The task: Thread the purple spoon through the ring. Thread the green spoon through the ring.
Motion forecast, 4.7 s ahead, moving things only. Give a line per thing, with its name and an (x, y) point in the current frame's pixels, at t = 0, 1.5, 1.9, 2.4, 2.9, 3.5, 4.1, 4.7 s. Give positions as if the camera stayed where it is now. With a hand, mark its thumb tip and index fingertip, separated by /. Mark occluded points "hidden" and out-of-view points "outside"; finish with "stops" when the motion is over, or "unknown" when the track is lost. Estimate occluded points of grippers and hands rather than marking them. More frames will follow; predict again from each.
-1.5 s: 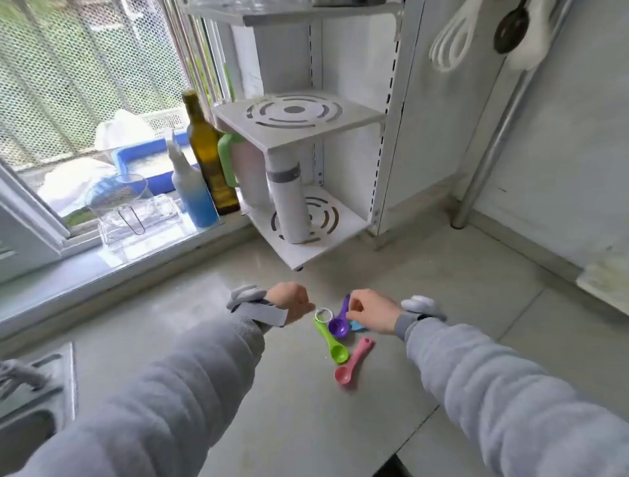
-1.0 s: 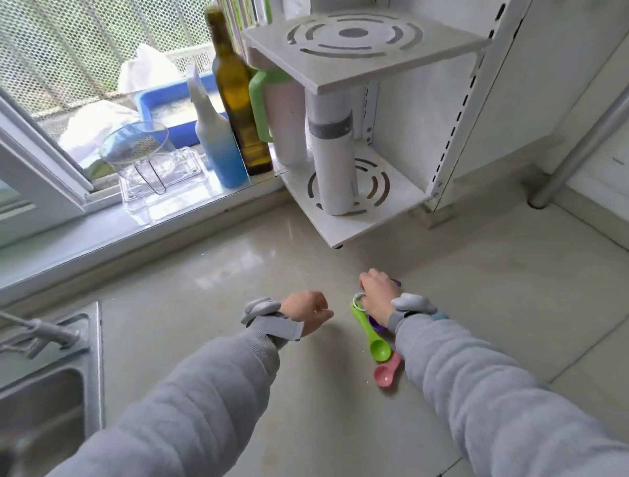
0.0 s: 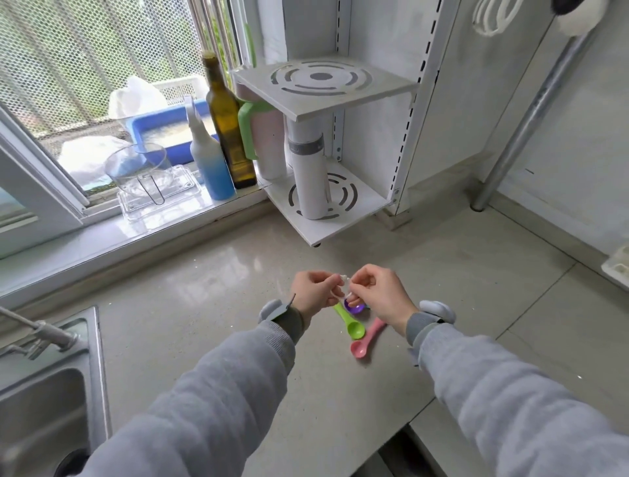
white plastic ring: (345, 286) (367, 268) (394, 268) (393, 275) (374, 255) (315, 288) (326, 287) (374, 284)
purple measuring spoon: (355, 306) (396, 292) (424, 299) (422, 276) (378, 304) (303, 327) (307, 328) (340, 327)
green measuring spoon: (351, 323) (351, 323) (351, 323) (351, 323) (351, 323) (342, 313) (358, 306) (401, 310)
left hand: (338, 278)/(344, 284) (365, 256)/(369, 260) (391, 254)/(398, 259) (397, 265)/(401, 272) (369, 246)/(374, 246) (310, 279)/(318, 285) (323, 278)/(329, 284) (370, 269)/(378, 275)
right hand: (353, 287)/(353, 286) (382, 259)/(382, 279) (399, 261)/(406, 286) (405, 266)/(421, 291) (375, 303)/(378, 308) (338, 314)/(343, 304) (351, 288)/(349, 295) (379, 271)/(382, 297)

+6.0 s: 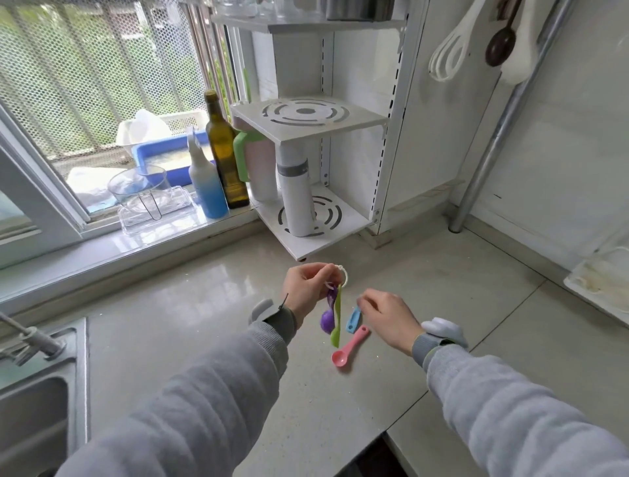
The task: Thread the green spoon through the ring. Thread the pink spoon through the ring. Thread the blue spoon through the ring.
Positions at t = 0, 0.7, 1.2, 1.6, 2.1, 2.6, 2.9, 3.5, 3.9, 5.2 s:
white plastic ring: (337, 276) (306, 288) (315, 288) (332, 275) (345, 273) (351, 266) (347, 267) (321, 274) (296, 287) (356, 261)
purple measuring spoon: (329, 310) (296, 321) (303, 326) (314, 315) (329, 314) (346, 313) (327, 317) (317, 308) (289, 325) (330, 307)
green measuring spoon: (336, 320) (305, 317) (312, 322) (324, 312) (340, 310) (357, 309) (339, 317) (323, 304) (296, 320) (340, 306)
pink measuring spoon: (349, 348) (346, 351) (341, 287) (362, 291) (369, 298) (365, 275) (356, 264) (329, 296) (303, 315) (352, 304)
blue measuring spoon: (354, 320) (354, 320) (354, 320) (354, 320) (354, 320) (354, 320) (354, 320) (354, 320) (343, 320) (373, 257)
left hand: (333, 267)/(341, 272) (302, 277)/(310, 286) (312, 278)/(319, 286) (331, 264)/(337, 271) (341, 260)/(349, 265) (346, 257)/(354, 262) (348, 259)/(353, 266) (316, 265)/(324, 273) (292, 279)/(300, 288) (352, 247)/(362, 254)
right hand: (359, 297)/(363, 312) (352, 343)/(343, 341) (351, 291)/(354, 290) (364, 291)/(346, 281) (352, 262)/(353, 285) (354, 253)/(356, 280) (353, 257)/(365, 281) (367, 304)/(355, 301) (351, 320)/(346, 319) (361, 251)/(367, 272)

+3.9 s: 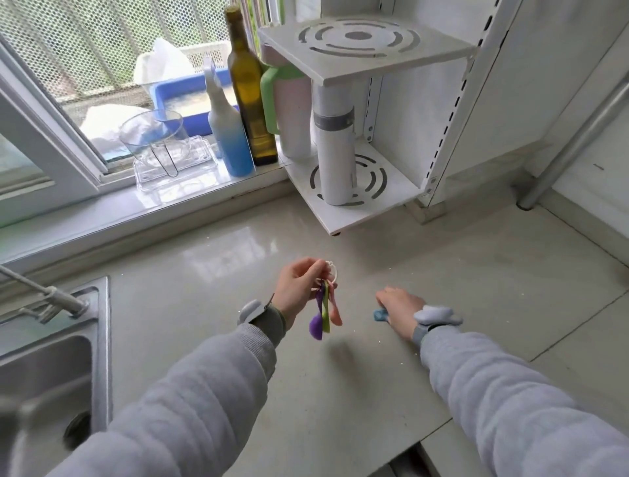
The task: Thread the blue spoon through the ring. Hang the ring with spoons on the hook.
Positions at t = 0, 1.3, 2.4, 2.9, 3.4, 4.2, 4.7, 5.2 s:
white plastic ring: (327, 272) (414, 257) (437, 243) (447, 244) (478, 218) outside outside outside
purple measuring spoon: (317, 316) (373, 313) (410, 300) (420, 302) (434, 279) outside outside outside
green measuring spoon: (325, 311) (386, 313) (424, 295) (434, 300) (452, 276) outside outside outside
pink measuring spoon: (334, 307) (403, 315) (435, 299) (445, 306) (467, 283) outside outside outside
blue measuring spoon: (381, 315) (459, 277) (477, 324) (488, 333) (520, 304) hidden hidden outside
left hand: (324, 263)/(332, 273) (411, 239)/(422, 248) (435, 235)/(447, 233) (445, 233)/(459, 233) (468, 191)/(474, 202) outside unknown
right hand: (388, 309)/(381, 308) (423, 246)/(428, 274) (446, 240)/(449, 251) (453, 237)/(460, 250) (480, 206)/(490, 222) outside unknown

